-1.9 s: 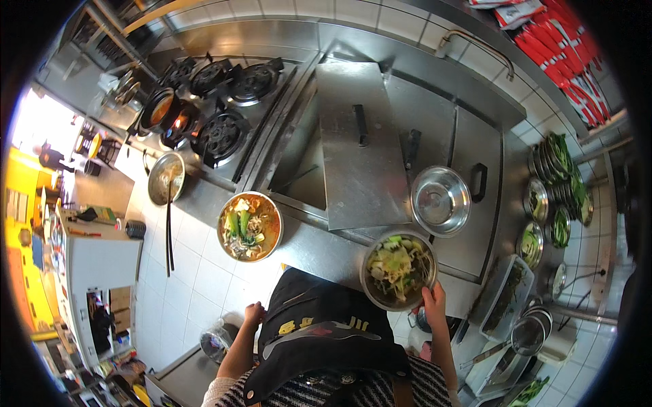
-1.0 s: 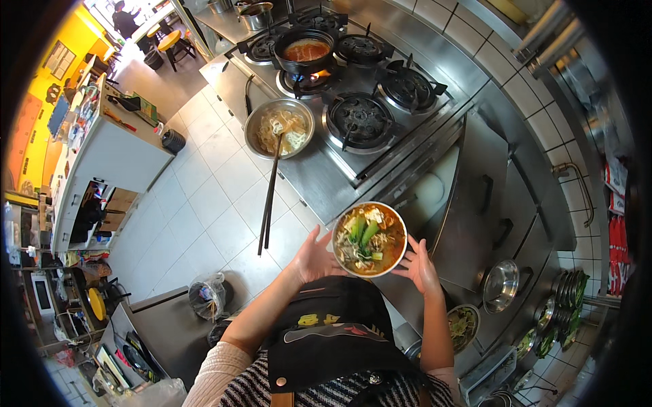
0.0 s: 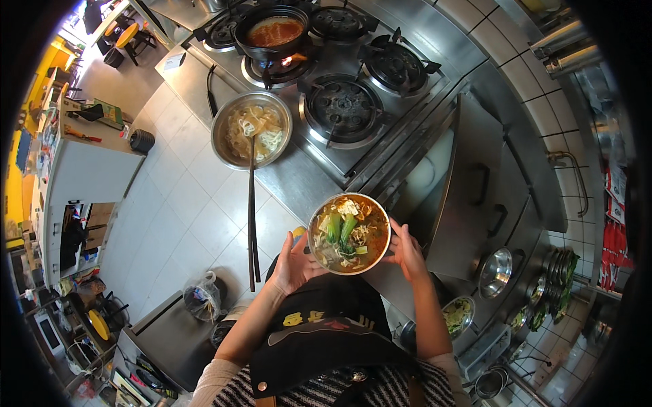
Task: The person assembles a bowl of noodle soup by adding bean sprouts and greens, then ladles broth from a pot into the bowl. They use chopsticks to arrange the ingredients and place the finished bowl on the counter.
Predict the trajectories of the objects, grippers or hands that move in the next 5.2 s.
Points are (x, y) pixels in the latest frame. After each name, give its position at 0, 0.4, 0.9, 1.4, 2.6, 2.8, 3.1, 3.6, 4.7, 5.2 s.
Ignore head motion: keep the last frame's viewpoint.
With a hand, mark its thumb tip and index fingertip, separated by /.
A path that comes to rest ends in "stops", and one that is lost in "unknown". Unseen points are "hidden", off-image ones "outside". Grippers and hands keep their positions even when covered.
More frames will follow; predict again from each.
white bowl of noodle soup with greens: (349, 234) (339, 221) (330, 204) (334, 200) stops
steel bowl of bean sprouts and greens: (455, 316) (455, 316) (455, 316) (455, 316) (455, 316) (455, 316) (449, 319) (458, 287) (468, 199) (465, 199)
empty steel bowl: (495, 274) (495, 274) (495, 274) (495, 274) (495, 274) (495, 274) (485, 268) (496, 314) (502, 312) (502, 312)
rectangular steel lid with black handle: (472, 193) (472, 193) (472, 193) (467, 190) (456, 162) stops
rectangular steel lid with black handle: (502, 222) (502, 222) (502, 222) (502, 222) (502, 222) (502, 222) (502, 222) (502, 222) (497, 236) (492, 240)
left hand: (288, 231)/(316, 229) (276, 227)/(308, 220) (270, 226)/(301, 215) (377, 261)/(377, 258) (396, 248)/(387, 238) (400, 264)/(401, 263) (420, 310)/(414, 304) (418, 283)/(416, 281) (407, 219)/(406, 214) (406, 220)/(404, 216)
right hand: (405, 223)/(388, 218) (395, 201)/(377, 198) (378, 172)/(358, 175) (494, 180)/(496, 177) (472, 167)/(473, 161) (513, 257)/(516, 254) (482, 289)/(479, 292) (480, 324)/(476, 322) (502, 220)/(500, 225) (525, 234)/(522, 237)

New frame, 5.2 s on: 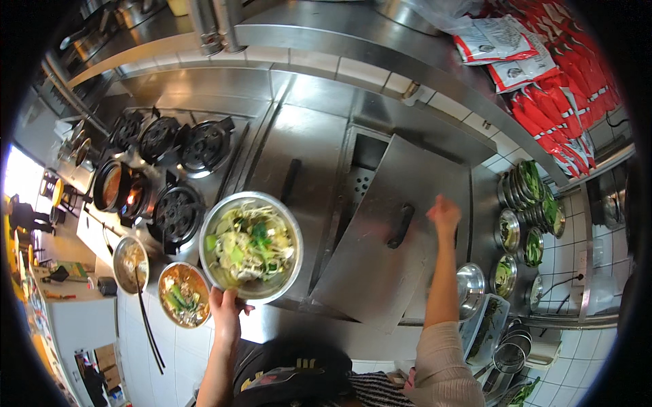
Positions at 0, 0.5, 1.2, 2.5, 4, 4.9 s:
steel bowl of bean sprouts and greens: (251, 247) (250, 236) (250, 228) (258, 243) stops
steel swivel faucet: (414, 92) (449, 104) (418, 105) (411, 88) stops
pair of long dark chopsticks: (147, 324) (147, 324) (147, 324) (147, 324) (101, 299) (60, 279)
left hand: (231, 288)/(233, 283) (228, 282)/(230, 278) (230, 275)/(232, 272) (312, 352)/(313, 360) (138, 380)/(148, 382) (122, 374)/(130, 375)
right hand: (440, 195)/(440, 200) (476, 123)/(468, 123) (388, 106)/(391, 91) (346, 322)/(348, 331) (117, 283)/(124, 277) (70, 251)/(77, 255)

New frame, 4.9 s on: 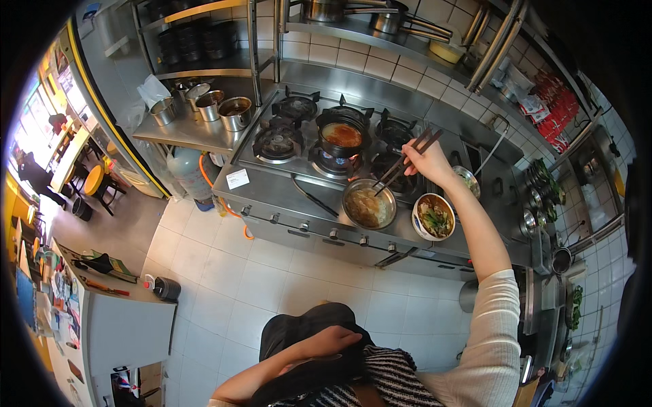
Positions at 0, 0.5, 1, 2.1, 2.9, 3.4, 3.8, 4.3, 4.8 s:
pair of long dark chopsticks: (407, 161) (413, 185) (483, 213) (487, 212) hidden hidden hidden hidden hidden
left hand: (360, 337)/(354, 343) (367, 323)/(361, 330) (366, 318)/(361, 325) (378, 305)/(375, 309) (189, 338)/(195, 349) (136, 368)/(145, 380) (109, 396)/(115, 405) (85, 398)/(87, 399) unknown
right hand: (404, 146)/(405, 154) (413, 205)/(412, 197) (449, 209)/(451, 200) (457, 198)/(459, 191) (179, 302)/(188, 312) (149, 309)/(153, 315) (87, 355)/(94, 359) (82, 354)/(89, 361) (82, 377)/(81, 376)

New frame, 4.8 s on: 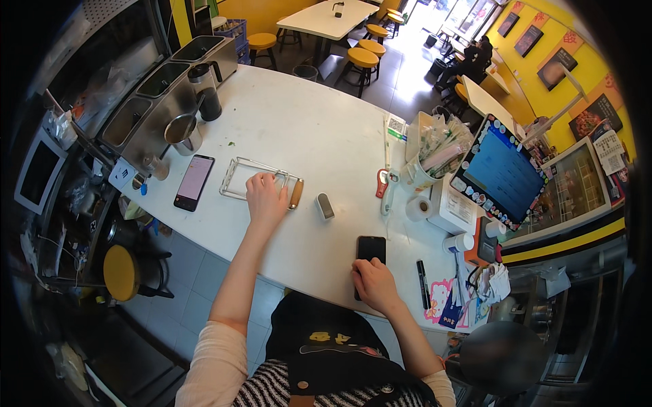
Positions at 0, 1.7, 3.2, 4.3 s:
metal wire bowl clamp: (261, 183) (258, 182) (329, 257) (400, 265)
black smartphone: (371, 265) (371, 265) (380, 261) (417, 290)
left hand: (286, 186)/(276, 179) (295, 185)/(270, 175) (328, 313)/(354, 279) (401, 265)/(424, 279)
right hand: (357, 274)/(358, 269) (409, 289)/(408, 288) (365, 282)/(400, 259) (493, 316)/(501, 303)

